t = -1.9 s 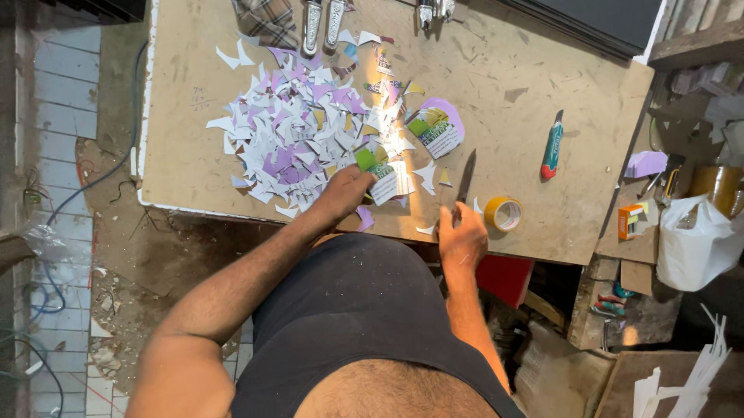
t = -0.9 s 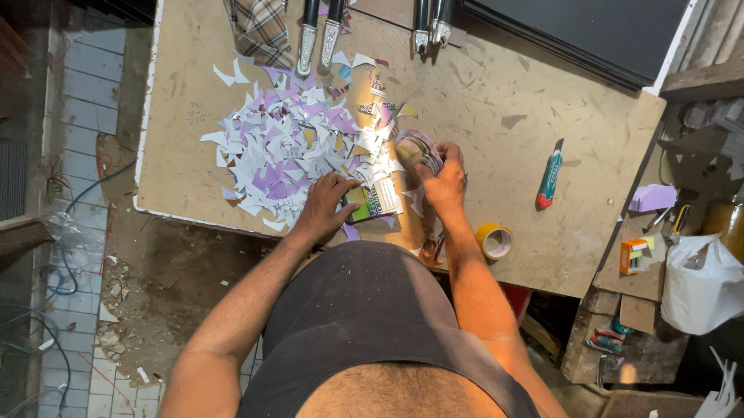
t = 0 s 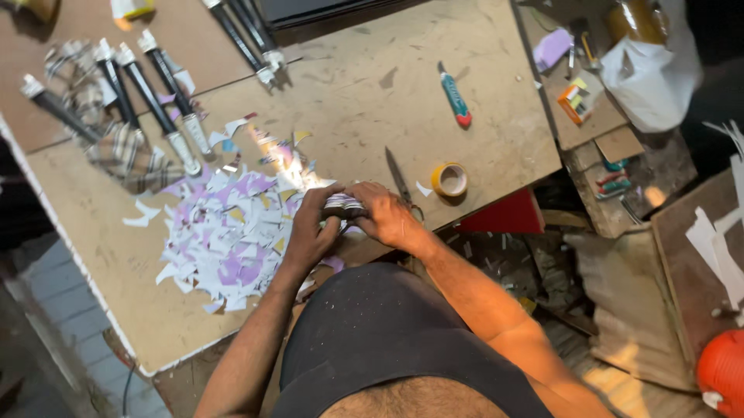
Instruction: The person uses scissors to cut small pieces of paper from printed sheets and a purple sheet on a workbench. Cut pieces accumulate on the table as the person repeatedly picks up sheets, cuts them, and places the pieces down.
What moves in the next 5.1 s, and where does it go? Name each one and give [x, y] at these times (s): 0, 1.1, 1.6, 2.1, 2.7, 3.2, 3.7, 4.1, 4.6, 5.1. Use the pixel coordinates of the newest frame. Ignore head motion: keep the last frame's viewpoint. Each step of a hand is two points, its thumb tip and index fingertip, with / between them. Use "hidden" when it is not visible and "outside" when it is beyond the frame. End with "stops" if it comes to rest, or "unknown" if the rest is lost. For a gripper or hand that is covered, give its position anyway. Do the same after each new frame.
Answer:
thick stack of rounded printed cards: [344, 207] [588, 59] [595, 39] [578, 40] stops
left hand: [333, 218]/[334, 183] [422, 160]/[398, 142] [303, 279]/[286, 278] [314, 240]/[297, 236] [303, 216]/[281, 204] [306, 221]/[279, 212] [313, 215]/[289, 206] [310, 213]/[281, 202] [319, 206]/[317, 191] [324, 207]/[313, 191]
right hand: [358, 221]/[349, 193] [574, 77]/[569, 78] [578, 44]/[570, 48] [554, 81]/[558, 80] [338, 197]/[337, 171] [325, 208]/[330, 179] [325, 209]/[325, 194] [324, 185]/[319, 172] [334, 196]/[323, 186] [341, 197]/[338, 189]

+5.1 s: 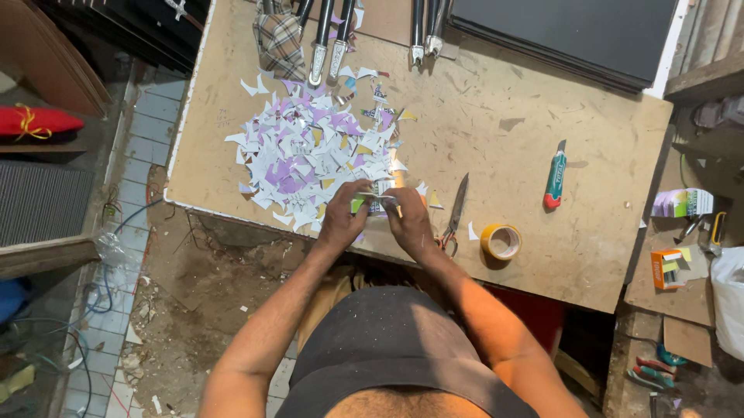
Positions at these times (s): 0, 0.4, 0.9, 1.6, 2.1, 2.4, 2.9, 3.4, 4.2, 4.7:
large metal scissors: [455, 217] [455, 217] [454, 221] [453, 225] [426, 255] [428, 257] [428, 269] [431, 277] [435, 228] [452, 226]
green and white printed card: [377, 197] [390, 192] [348, 204] [366, 221] [402, 248] [405, 249] [399, 263] [391, 275] [389, 242] [398, 239]
left hand: [368, 202]/[367, 184] [389, 184]/[392, 178] [344, 192]/[349, 187] [363, 204]/[376, 199] [403, 230]/[411, 227] [404, 232]/[409, 234] [406, 242]/[412, 249] [405, 260]/[415, 268] [388, 224]/[399, 221] [408, 249]/[411, 246]
right hand: [386, 203]/[388, 195] [404, 211]/[406, 197] [447, 252]/[460, 249] [437, 261]/[435, 256] [396, 301]/[395, 265] [400, 295]/[395, 276] [416, 299]/[407, 276] [424, 305]/[432, 294] [402, 273]/[415, 260] [422, 266]/[432, 267]

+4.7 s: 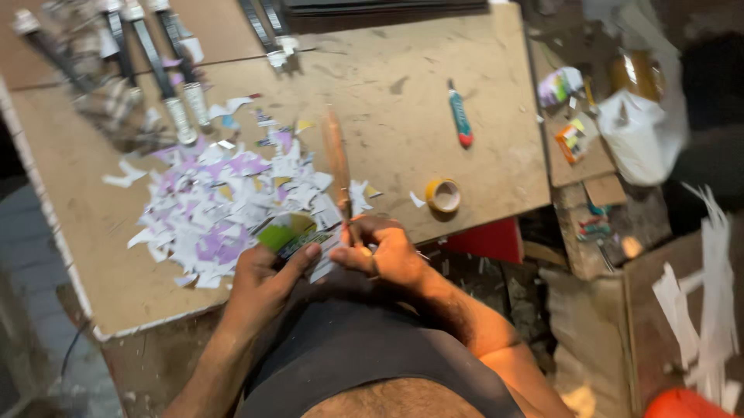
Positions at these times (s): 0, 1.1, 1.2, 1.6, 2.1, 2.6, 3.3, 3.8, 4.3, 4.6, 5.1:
large metal scissors: [345, 203] outside outside outside [125, 399] [149, 394] [324, 226] [260, 269] stops
green and white printed card: [300, 243] [257, 220] [255, 220] [255, 222] [272, 226] [291, 234] [269, 186] [341, 139] [327, 128] stops
green and white printed card: [230, 237] [230, 237] [230, 237] [230, 237] [230, 237] [230, 237] [230, 237] [230, 237] [263, 237] [254, 243] [246, 249]
left hand: [313, 247]/[317, 241] [263, 227]/[275, 222] [263, 226]/[275, 221] [259, 229]/[266, 201] [278, 235]/[292, 217] [298, 243]/[305, 241] [270, 197]/[277, 191] [313, 179]/[303, 163] [291, 207]/[276, 198] stops
right hand: [336, 256]/[347, 250] [310, 304]/[303, 246] [312, 297]/[304, 245] [332, 272]/[335, 262] [344, 273]/[342, 258] [344, 285]/[344, 260] [378, 201]/[395, 202] [346, 154]/[350, 136] [331, 200]/[335, 183] [329, 200]/[331, 181] [326, 197]/[328, 188]

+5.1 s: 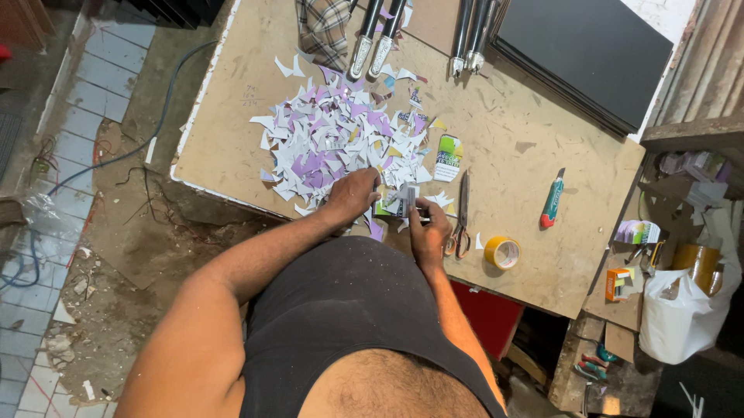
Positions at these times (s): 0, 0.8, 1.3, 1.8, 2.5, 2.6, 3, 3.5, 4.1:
large metal scissors: [462, 217] [462, 217] [462, 217] [489, 211] [476, 220] [497, 210] [557, 215] [517, 221] [493, 235]
green and white printed card: [395, 202] [402, 200] [433, 181] [395, 167] [403, 177] [414, 176] [474, 208] [465, 215] [434, 234]
left hand: [381, 196]/[375, 182] [384, 201]/[400, 191] [424, 180]/[423, 162] [386, 154]/[390, 158] [400, 158]/[406, 160] [409, 158]/[415, 159] [459, 189]/[459, 194] [454, 196]/[458, 197] [436, 218]/[438, 226]
right hand: [412, 208]/[417, 201] [409, 210]/[407, 196] [423, 199]/[430, 188] [445, 234]/[457, 226] [453, 246]/[451, 242] [455, 245]/[452, 239] [424, 278]/[423, 243] [421, 265]/[414, 252] [427, 276]/[428, 264]

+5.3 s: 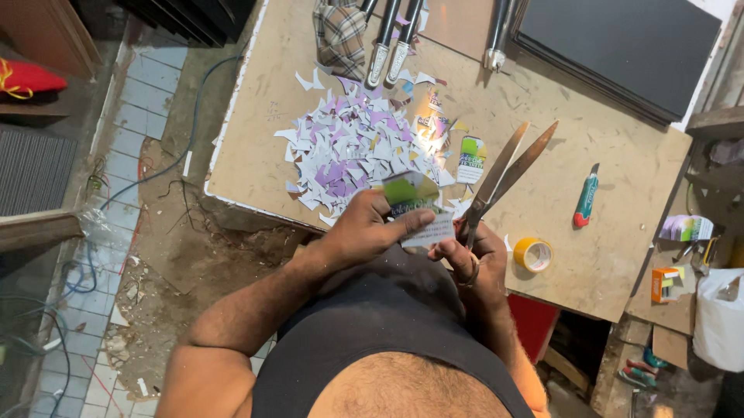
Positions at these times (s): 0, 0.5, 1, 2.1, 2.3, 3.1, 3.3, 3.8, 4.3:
large metal scissors: [479, 207] [447, 234] [445, 241] [474, 224] [482, 232] [488, 227] stops
green and white printed card: [417, 209] [424, 190] [418, 194] [401, 203] [384, 199] [460, 158] stops
green and white printed card: [441, 199] [441, 199] [441, 199] [441, 199] [441, 199] [441, 199] [439, 186] [418, 191] [372, 221]
left hand: [427, 216]/[434, 210] [440, 196]/[442, 179] [439, 197]/[442, 174] [410, 207]/[411, 209] [382, 200]/[388, 205] [372, 199]/[365, 188] [373, 203]/[364, 191] [377, 202]/[368, 190] [388, 196]/[377, 186]
right hand: [450, 242]/[448, 229] [417, 276]/[423, 235] [426, 269]/[426, 256] [452, 248]/[461, 253] [466, 244]/[476, 249] [425, 196]/[433, 190] [404, 213]/[415, 198] [409, 213]/[418, 198] [411, 208]/[421, 198]

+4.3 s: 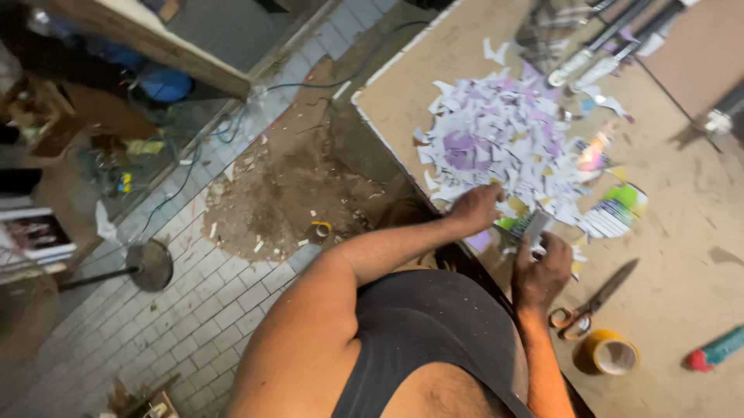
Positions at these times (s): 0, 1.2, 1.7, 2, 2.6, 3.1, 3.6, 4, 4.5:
large metal scissors: [591, 304] [591, 304] [591, 304] [591, 304] [591, 304] [591, 304] [591, 304] [565, 310] [569, 302]
green and white printed card: [525, 223] [610, 239] outside outside [671, 238] outside outside outside outside
left hand: [503, 214]/[500, 198] [494, 229]/[514, 226] [528, 232]/[551, 201] [536, 246]/[557, 226] [488, 202]/[501, 180] [516, 249]/[540, 235] [572, 226]/[578, 226] [532, 207]/[533, 206] [561, 238]/[565, 241]
right hand: [526, 237]/[544, 235] [517, 247]/[528, 234] [544, 267]/[551, 252] [553, 288]/[547, 274] [540, 259]/[538, 252] [532, 263]/[543, 245] [572, 265]/[595, 253] [539, 316]/[553, 317] [542, 320]/[535, 311]

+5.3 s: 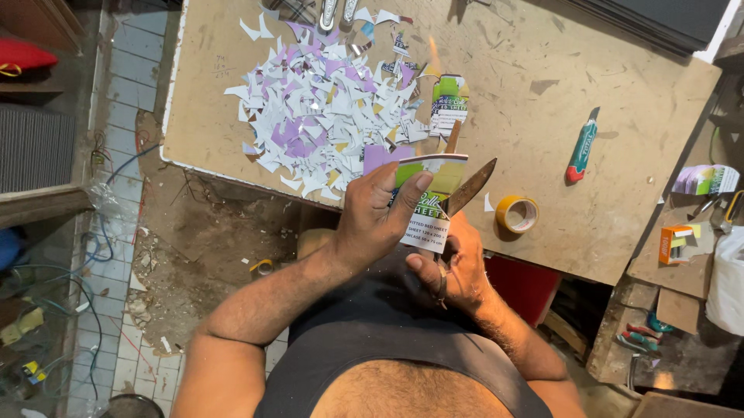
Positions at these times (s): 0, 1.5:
large metal scissors: [448, 211] [429, 189]
green and white printed card: [428, 202] [384, 203]
left hand: [425, 180]/[433, 174] [380, 181]/[393, 178]
right hand: [413, 261]/[415, 230] [415, 238]/[409, 221]

